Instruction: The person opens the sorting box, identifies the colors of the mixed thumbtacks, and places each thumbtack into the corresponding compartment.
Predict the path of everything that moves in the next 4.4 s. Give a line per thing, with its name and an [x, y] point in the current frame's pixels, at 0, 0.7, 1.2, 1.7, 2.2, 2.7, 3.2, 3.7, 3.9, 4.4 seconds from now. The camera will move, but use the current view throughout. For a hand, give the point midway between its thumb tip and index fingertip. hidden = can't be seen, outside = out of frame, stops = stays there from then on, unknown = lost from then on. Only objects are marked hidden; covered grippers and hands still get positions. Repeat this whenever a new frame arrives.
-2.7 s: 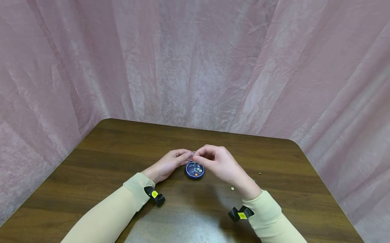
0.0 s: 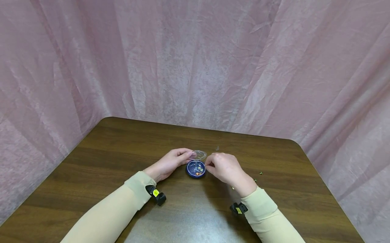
green thumbtack: hidden [221, 173] [221, 173] [221, 173] [221, 173] [221, 173] [218, 178] [217, 178] [215, 177] [207, 170]
right hand: [206, 167] [223, 166] [224, 169] [224, 168] [220, 173] [220, 173] [221, 175] [221, 175] [218, 174] [205, 168]

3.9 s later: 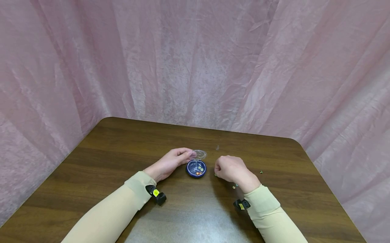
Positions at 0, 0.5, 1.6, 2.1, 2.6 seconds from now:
green thumbtack: [215, 175] [206, 168] [209, 158] [216, 152] [213, 156]
right hand: [219, 173] [205, 167] [207, 160] [213, 158] [213, 159]

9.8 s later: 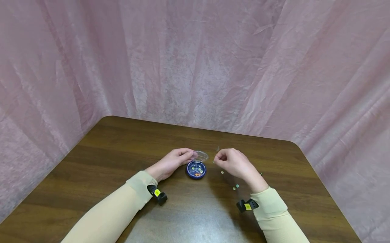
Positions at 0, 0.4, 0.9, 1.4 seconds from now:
right hand: [214, 162] [210, 161] [205, 159] [209, 157]

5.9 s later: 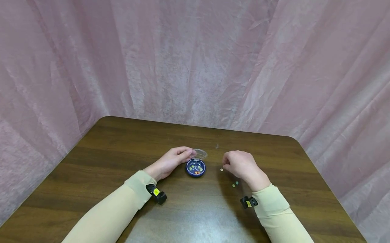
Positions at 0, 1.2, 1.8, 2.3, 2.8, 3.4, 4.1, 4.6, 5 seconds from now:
light blue thumbtack: [221, 169] [221, 170] [217, 169] [211, 166] [207, 164] [205, 159] [209, 152] [214, 151] [215, 152]
right hand: [223, 167] [223, 169] [219, 168] [211, 165] [207, 164] [203, 159] [209, 154] [214, 155] [215, 155]

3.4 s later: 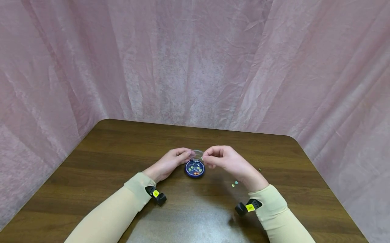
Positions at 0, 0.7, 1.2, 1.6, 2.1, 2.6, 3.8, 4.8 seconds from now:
light blue thumbtack: [203, 160] [207, 152] [212, 152] [213, 152] [202, 156] [198, 164] [200, 166] [200, 168]
right hand: [201, 160] [207, 155] [211, 155] [212, 155] [201, 157] [198, 163] [200, 167] [231, 172]

